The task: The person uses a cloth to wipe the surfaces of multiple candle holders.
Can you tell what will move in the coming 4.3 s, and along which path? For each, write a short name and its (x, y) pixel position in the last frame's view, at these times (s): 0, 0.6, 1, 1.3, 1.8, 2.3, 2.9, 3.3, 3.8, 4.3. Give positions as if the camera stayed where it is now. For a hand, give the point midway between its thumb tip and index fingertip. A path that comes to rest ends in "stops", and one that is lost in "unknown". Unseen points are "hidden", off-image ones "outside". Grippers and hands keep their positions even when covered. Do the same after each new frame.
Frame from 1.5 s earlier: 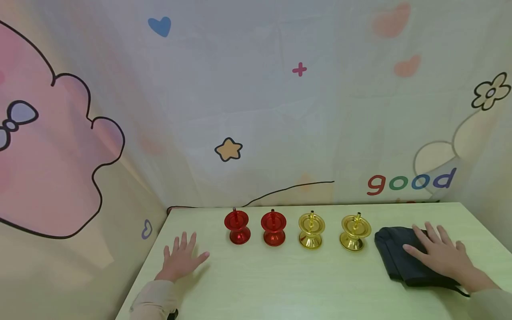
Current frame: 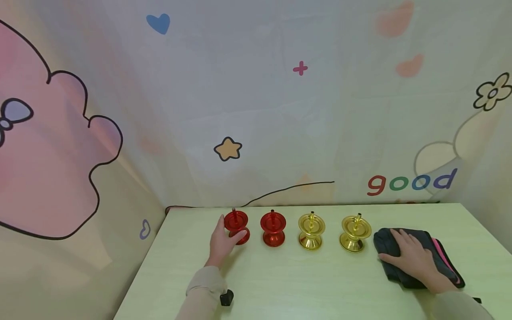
dark gray and pink cloth: (414, 257) (414, 257) (415, 257) (416, 257) (419, 252) (424, 247) (398, 243) (380, 242) (345, 239) (326, 249)
red candle holder: (237, 227) (237, 227) (237, 227) (237, 227) (237, 226) (237, 227) (249, 230) (264, 238) (282, 252) (287, 256)
left hand: (238, 218) (238, 217) (239, 217) (241, 216) (243, 213) (242, 216) (257, 221) (271, 230) (289, 247) (294, 247)
right hand: (378, 237) (384, 238) (386, 237) (388, 235) (403, 228) (408, 219) (382, 215) (363, 214) (327, 213) (305, 231)

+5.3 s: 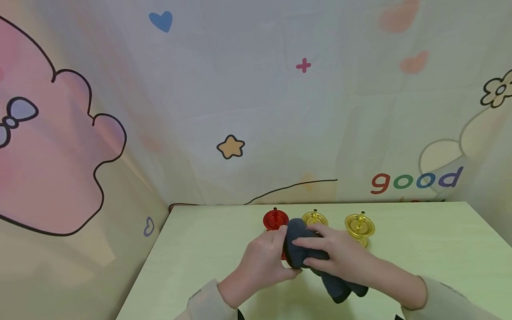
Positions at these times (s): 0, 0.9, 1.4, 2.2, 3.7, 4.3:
dark gray and pink cloth: (322, 258) (328, 267) (327, 269) (329, 274) (326, 268) (326, 268)
left hand: (295, 244) (303, 248) (304, 251) (304, 253) (304, 246) (303, 248)
right hand: (298, 248) (306, 249) (306, 251) (308, 254) (306, 245) (306, 252)

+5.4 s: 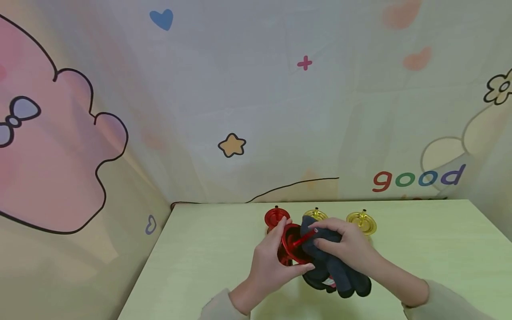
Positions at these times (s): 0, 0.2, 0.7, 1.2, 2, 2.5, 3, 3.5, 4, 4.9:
dark gray and pink cloth: (332, 260) (329, 260) (327, 265) (325, 268) (327, 270) (325, 267) (330, 271) (326, 267) (328, 268) (331, 269)
red candle holder: (293, 245) (292, 246) (292, 247) (293, 255) (294, 261) (297, 250) (294, 261) (295, 248) (294, 258) (295, 264)
right hand: (311, 229) (307, 234) (305, 242) (308, 240) (311, 246) (311, 238) (313, 245) (312, 237) (312, 241) (310, 242)

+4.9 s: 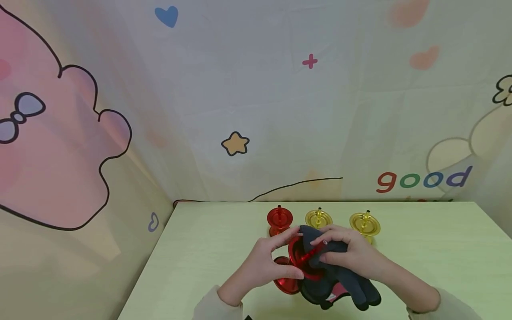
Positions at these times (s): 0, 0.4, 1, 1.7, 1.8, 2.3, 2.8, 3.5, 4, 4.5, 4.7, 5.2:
dark gray and pink cloth: (334, 270) (332, 266) (336, 270) (336, 251) (333, 253) (328, 267) (327, 270) (331, 273) (332, 274) (333, 276) (334, 273) (337, 278)
red candle holder: (298, 264) (298, 248) (300, 266) (293, 241) (293, 239) (293, 237) (294, 239) (301, 249) (302, 248) (302, 253) (303, 247) (304, 255)
left hand: (303, 240) (303, 235) (306, 252) (292, 226) (293, 224) (292, 220) (292, 222) (298, 228) (298, 230) (294, 227) (294, 226) (301, 233)
right hand: (313, 243) (318, 233) (314, 246) (331, 221) (327, 226) (315, 240) (315, 243) (320, 242) (321, 242) (322, 242) (322, 241) (326, 247)

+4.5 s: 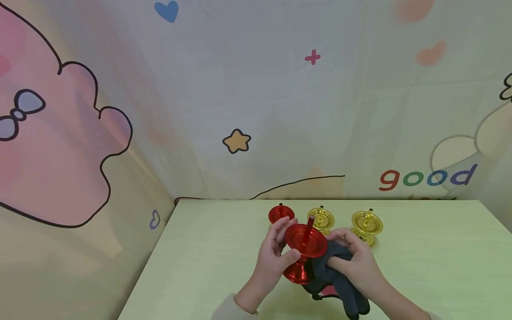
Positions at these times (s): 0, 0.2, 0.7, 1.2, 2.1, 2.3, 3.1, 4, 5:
dark gray and pink cloth: (334, 275) (335, 272) (339, 277) (339, 271) (335, 267) (334, 261) (335, 271) (334, 278) (337, 266)
red candle holder: (303, 252) (304, 246) (305, 254) (307, 246) (304, 246) (305, 240) (305, 247) (300, 253) (276, 239)
left hand: (296, 226) (296, 225) (302, 232) (298, 229) (299, 228) (300, 226) (299, 224) (301, 230) (274, 218)

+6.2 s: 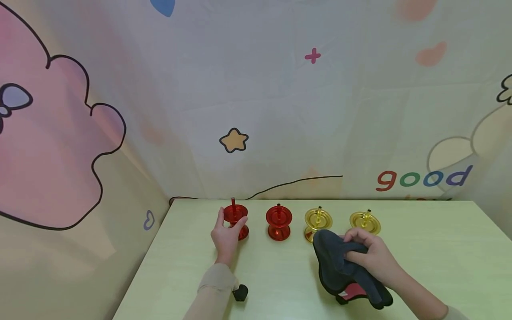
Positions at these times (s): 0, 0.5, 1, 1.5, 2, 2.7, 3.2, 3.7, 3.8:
dark gray and pink cloth: (348, 268) (350, 269) (349, 269) (349, 269) (351, 268) (353, 268) (355, 265) (358, 251) (357, 248)
red candle holder: (279, 222) (279, 222) (279, 222) (279, 222) (279, 222) (280, 223) (284, 227) (293, 235) (295, 237)
left hand: (238, 207) (236, 207) (235, 213) (246, 206) (274, 211) (280, 212) (285, 216) (296, 227) (298, 229)
right hand: (340, 241) (342, 242) (341, 242) (341, 241) (343, 241) (345, 241) (347, 238) (350, 226) (350, 224)

